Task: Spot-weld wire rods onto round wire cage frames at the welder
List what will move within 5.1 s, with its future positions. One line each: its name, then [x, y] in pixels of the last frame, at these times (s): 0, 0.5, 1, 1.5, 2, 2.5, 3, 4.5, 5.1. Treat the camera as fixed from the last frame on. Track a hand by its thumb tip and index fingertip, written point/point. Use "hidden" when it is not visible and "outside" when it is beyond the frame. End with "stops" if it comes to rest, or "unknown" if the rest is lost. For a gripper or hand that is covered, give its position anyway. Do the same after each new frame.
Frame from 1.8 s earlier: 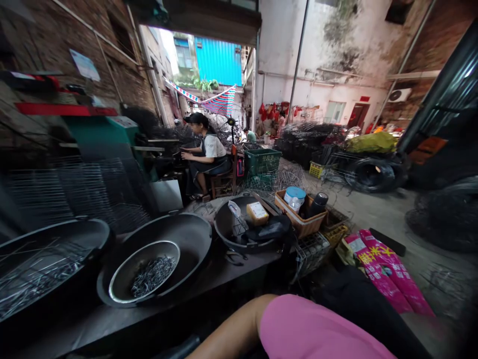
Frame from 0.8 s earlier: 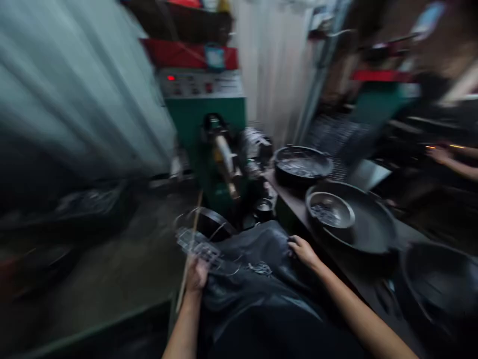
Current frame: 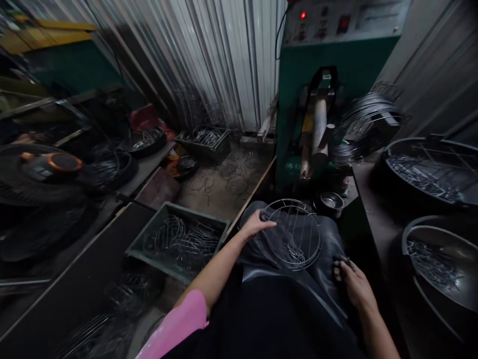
round wire cage frame: [290, 234] [290, 233] [291, 195] [290, 192] [301, 189] [299, 179] [299, 180] [297, 167] [298, 166]
small bunch of short wire rods: [343, 261] [337, 257] [341, 260] [343, 258] [343, 256] [345, 245] [338, 247] [311, 188] [314, 183]
left hand: [276, 224]/[268, 213] [271, 229]/[266, 214] [270, 202]/[273, 183] [271, 201]/[267, 184] [280, 196]/[273, 183] [277, 176]/[272, 178] [280, 173]/[271, 176] [281, 162]/[273, 162] [280, 162]/[273, 163]
right hand: [339, 261]/[338, 258] [334, 257]/[333, 256] [339, 258]/[338, 257] [339, 257]/[337, 256] [340, 256]/[338, 255] [341, 244]/[340, 244] [337, 245]/[335, 245] [308, 190]/[306, 190] [310, 185]/[310, 187]

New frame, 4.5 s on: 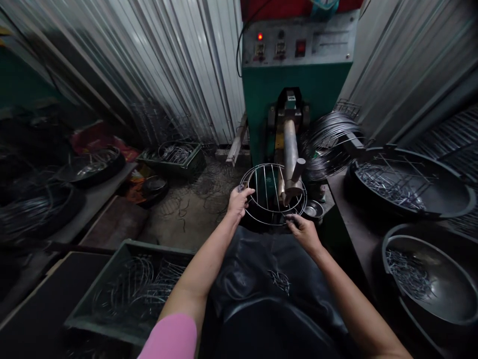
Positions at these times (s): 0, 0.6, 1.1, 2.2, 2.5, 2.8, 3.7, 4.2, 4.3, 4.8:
small bunch of short wire rods: [289, 216] [292, 213] [290, 210] [324, 264] [331, 262] [319, 243] [293, 220] stops
left hand: [254, 189]/[246, 189] [253, 189]/[246, 190] [254, 190]/[247, 192] [253, 192]/[245, 196] stops
right hand: [286, 220]/[284, 219] [288, 216]/[288, 216] [287, 213]/[287, 213] [320, 263]/[322, 264] [328, 265]/[326, 262] [318, 244]/[316, 243] [292, 222]/[290, 222] [287, 220]/[286, 219] stops

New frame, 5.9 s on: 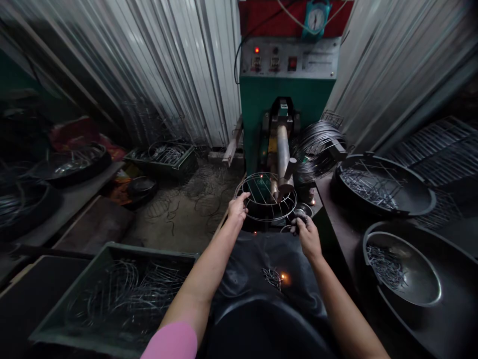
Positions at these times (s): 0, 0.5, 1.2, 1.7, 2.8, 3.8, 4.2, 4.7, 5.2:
small bunch of short wire rods: [297, 216] [308, 262] [304, 252] [281, 217] [288, 211] [281, 211] [281, 210] [295, 218] [309, 256]
left hand: [250, 193]/[242, 199] [240, 191]/[238, 199] [243, 199]/[235, 203] [253, 196]/[242, 196] [252, 188]/[246, 195] [256, 193]/[245, 191] [256, 192]/[244, 193] [250, 187]/[245, 194] [253, 192]/[245, 193]
right hand: [298, 218]/[295, 215] [308, 264]/[303, 260] [304, 247]/[303, 247] [278, 218]/[277, 219] [288, 213]/[285, 213] [279, 213]/[276, 213] [279, 212]/[276, 211] [293, 219]/[289, 216] [310, 257]/[306, 254]

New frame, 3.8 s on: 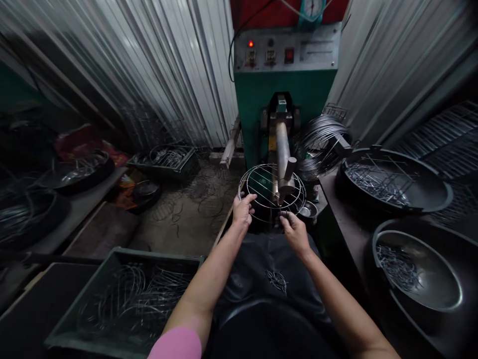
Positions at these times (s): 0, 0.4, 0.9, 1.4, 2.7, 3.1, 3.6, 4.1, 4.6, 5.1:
small bunch of short wire rods: [283, 213] [283, 213] [298, 220] [315, 259] [313, 254] [314, 239] [280, 217] [285, 216] [284, 212] [284, 211]
right hand: [281, 216]/[278, 215] [280, 214]/[278, 214] [296, 222]/[292, 218] [316, 260]/[311, 256] [312, 258]/[311, 256] [313, 240]/[310, 237] [278, 220]/[275, 220] [282, 218]/[279, 218] [282, 213]/[280, 213] [285, 214]/[282, 212]

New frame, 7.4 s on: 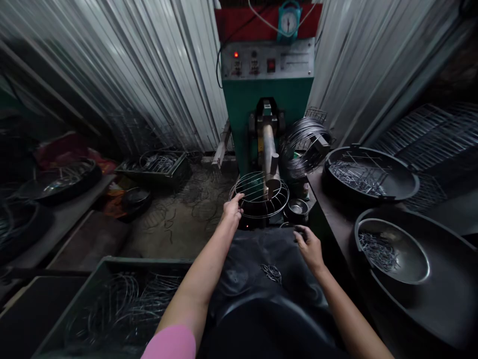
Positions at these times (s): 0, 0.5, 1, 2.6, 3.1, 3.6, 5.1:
round wire cage frame: [259, 194] [258, 194] [258, 193] [253, 199] [251, 201] [251, 200] [256, 193]
small bunch of short wire rods: [297, 229] [276, 205] [285, 233] [293, 258] [308, 255] [303, 253] [276, 206]
left hand: [244, 193]/[239, 199] [244, 193]/[240, 198] [229, 193]/[233, 202] [233, 197]/[227, 204] [232, 199]/[226, 207] [231, 199]/[224, 205] [239, 190]/[232, 197]
right hand: [295, 231]/[294, 227] [274, 209]/[274, 211] [281, 239]/[281, 236] [293, 261]/[294, 264] [307, 257]/[306, 256] [304, 253]/[303, 253] [272, 207]/[272, 208]

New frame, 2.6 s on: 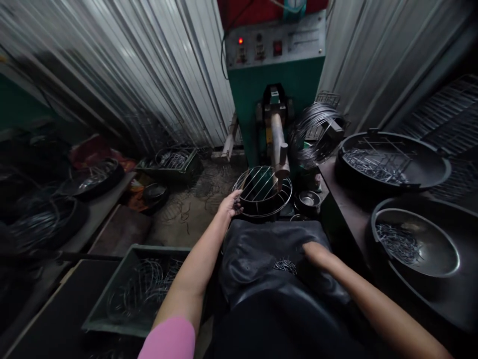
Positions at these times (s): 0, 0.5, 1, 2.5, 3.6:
small bunch of short wire rods: [304, 248] [319, 245] [315, 243] [285, 196] [299, 238]
right hand: [304, 251]/[305, 254] [319, 247]/[318, 247] [315, 243]/[314, 243] [281, 198]/[281, 199] [298, 245]/[298, 243]

